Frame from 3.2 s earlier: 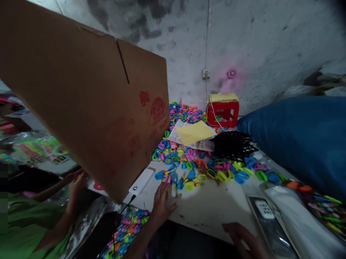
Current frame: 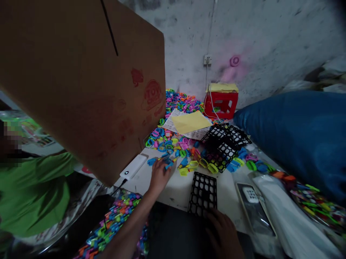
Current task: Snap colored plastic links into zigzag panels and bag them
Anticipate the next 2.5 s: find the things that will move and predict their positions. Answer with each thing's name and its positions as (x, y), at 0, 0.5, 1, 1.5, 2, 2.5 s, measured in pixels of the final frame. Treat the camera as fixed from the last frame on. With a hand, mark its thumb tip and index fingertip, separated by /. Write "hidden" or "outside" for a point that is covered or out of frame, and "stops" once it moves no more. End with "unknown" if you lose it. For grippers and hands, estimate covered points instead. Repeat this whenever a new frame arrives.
black perforated plastic tray: (203, 195) (204, 193) (205, 193) (208, 205) (204, 203) (195, 208)
blue-handled small scissors: (169, 165) (195, 216) (244, 204) (202, 175) (194, 177) (187, 185)
left hand: (170, 168)/(170, 169) (197, 226)/(197, 206) (201, 222)/(202, 204) (201, 224)/(205, 206) (193, 232)/(201, 213) (188, 250)/(195, 225)
right hand: (210, 228)/(207, 215) (204, 217)/(198, 214) (224, 204)/(228, 208) (192, 178)/(192, 178) (192, 183)/(192, 186) (192, 179)/(187, 178)

